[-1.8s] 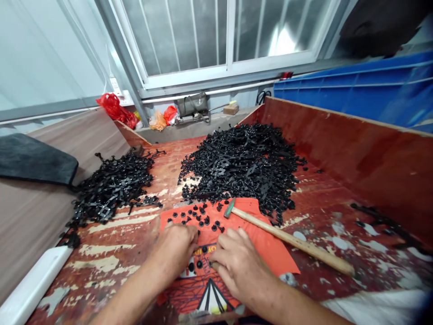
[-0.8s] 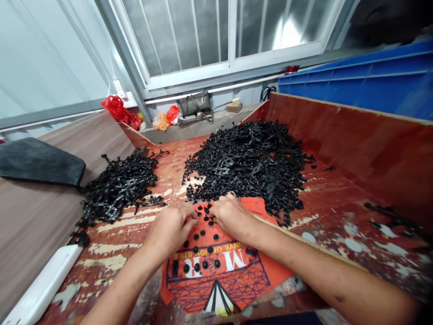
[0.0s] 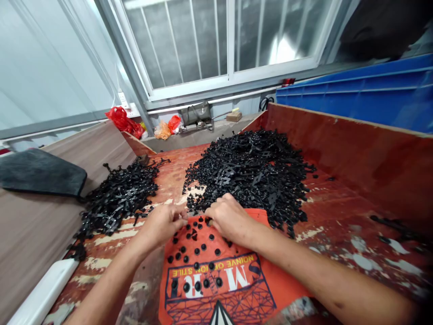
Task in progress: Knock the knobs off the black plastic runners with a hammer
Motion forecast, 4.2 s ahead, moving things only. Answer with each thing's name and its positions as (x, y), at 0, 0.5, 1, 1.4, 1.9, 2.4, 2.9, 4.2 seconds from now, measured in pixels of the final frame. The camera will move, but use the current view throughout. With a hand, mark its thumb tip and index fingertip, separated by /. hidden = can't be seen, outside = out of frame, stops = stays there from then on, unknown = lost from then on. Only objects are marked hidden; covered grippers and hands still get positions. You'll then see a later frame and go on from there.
left hand: (185, 222)/(186, 226) (193, 226)/(193, 231) (191, 228)/(192, 236) (192, 227)/(190, 235) (191, 233)/(191, 241) (191, 237)/(192, 242) (189, 234)/(188, 237) (204, 202)/(206, 204)
right hand: (212, 219)/(214, 222) (210, 222)/(212, 226) (197, 221)/(201, 224) (213, 220)/(213, 224) (207, 230)/(207, 234) (208, 221)/(207, 225) (207, 222)/(200, 222) (226, 198)/(224, 191)

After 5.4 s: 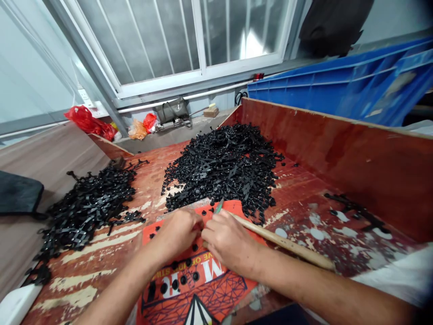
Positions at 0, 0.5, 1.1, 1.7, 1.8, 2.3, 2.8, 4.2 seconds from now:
left hand: (194, 227)/(200, 232) (195, 234)/(201, 238) (212, 201)/(215, 199) (211, 203)/(212, 204) (207, 200)/(208, 202) (175, 242)/(180, 241) outside outside
right hand: (208, 236)/(210, 241) (224, 247)/(215, 252) (213, 250)/(211, 252) (269, 218)/(261, 221) (268, 219)/(259, 221) (271, 215)/(264, 217) (275, 213)/(275, 215) outside

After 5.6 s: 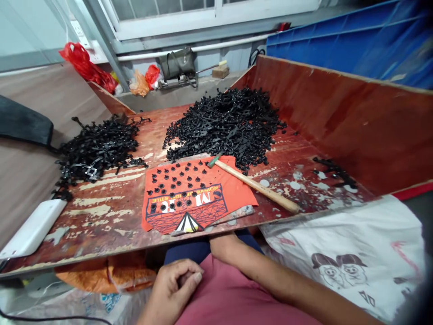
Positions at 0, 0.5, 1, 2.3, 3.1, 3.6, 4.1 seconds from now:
left hand: (200, 273)/(201, 284) (199, 278)/(202, 279) (153, 211)/(155, 206) unknown

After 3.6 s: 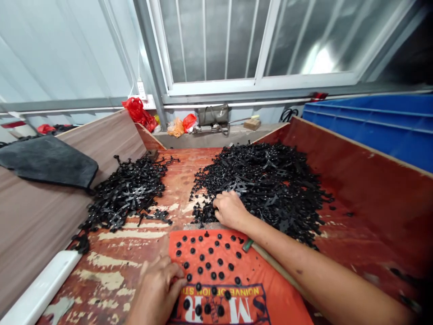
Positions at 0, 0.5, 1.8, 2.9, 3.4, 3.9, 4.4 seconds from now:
green-headed hammer with wooden handle: (284, 273) (284, 273) (284, 273) (279, 274) (282, 266) (284, 269) (271, 292)
black plastic runner with knobs: hidden (231, 205) (204, 265) (121, 321) (150, 318) (155, 315) (152, 320)
left hand: (182, 277)/(182, 281) (199, 264)/(204, 257) (198, 266)/(211, 256) (146, 286)/(142, 298) (167, 293)/(160, 320) (172, 296)/(163, 319) (167, 298)/outside
right hand: (212, 210)/(211, 202) (227, 209)/(224, 213) (217, 274)/(219, 276) (282, 272)/(280, 257) (287, 276)/(284, 268) (291, 289)/(276, 262) (278, 309)/(260, 273)

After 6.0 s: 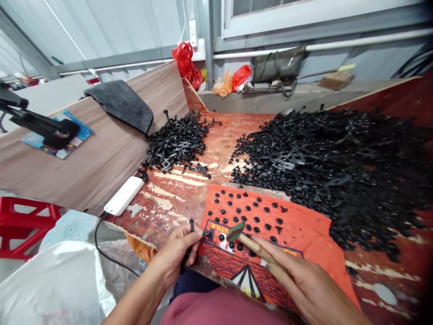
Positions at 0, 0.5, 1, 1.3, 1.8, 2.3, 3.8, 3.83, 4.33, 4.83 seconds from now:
green-headed hammer with wooden handle: (269, 258) (273, 260) (255, 249) (249, 248) (278, 235) (281, 242) (264, 232) (263, 232) (248, 221) (246, 223)
black plastic runner with knobs: (189, 244) (195, 236) (193, 235) (193, 235) (199, 230) (202, 218) (199, 216) stops
left hand: (206, 229)/(198, 242) (211, 227)/(201, 236) (208, 225)/(200, 237) (206, 226)/(199, 237) (199, 228)/(202, 230) (202, 208)/(196, 223) (207, 212)/(197, 224) (207, 212)/(197, 224) (206, 211)/(196, 222) (206, 211)/(198, 225)
right hand: (273, 262)/(248, 237) (274, 264)/(252, 239) (256, 254)/(236, 225) (250, 254)/(231, 227) (278, 241)/(258, 212) (282, 245)/(262, 219) (265, 235)/(244, 213) (264, 234)/(243, 212) (250, 225)/(232, 200) (243, 225)/(227, 203)

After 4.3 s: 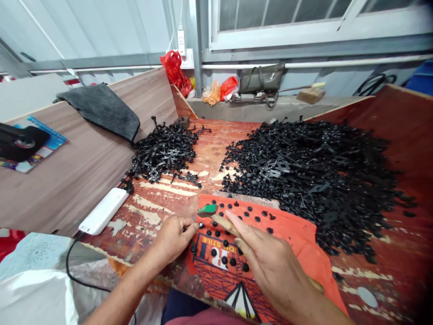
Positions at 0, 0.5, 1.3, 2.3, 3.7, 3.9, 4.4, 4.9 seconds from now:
green-headed hammer with wooden handle: (241, 236) (239, 237) (229, 243) (262, 234) (250, 246) (249, 255) (289, 246) (287, 249)
black plastic runner with knobs: (189, 230) (188, 233) (208, 242) (187, 232) (195, 232) (194, 233) (191, 200) (199, 198)
right hand: (242, 239)/(224, 214) (235, 239)/(218, 216) (224, 255)/(229, 258) (252, 240)/(240, 219) (251, 255)/(230, 227) (247, 256)/(227, 229) (285, 246)/(271, 218) (285, 249)/(270, 222)

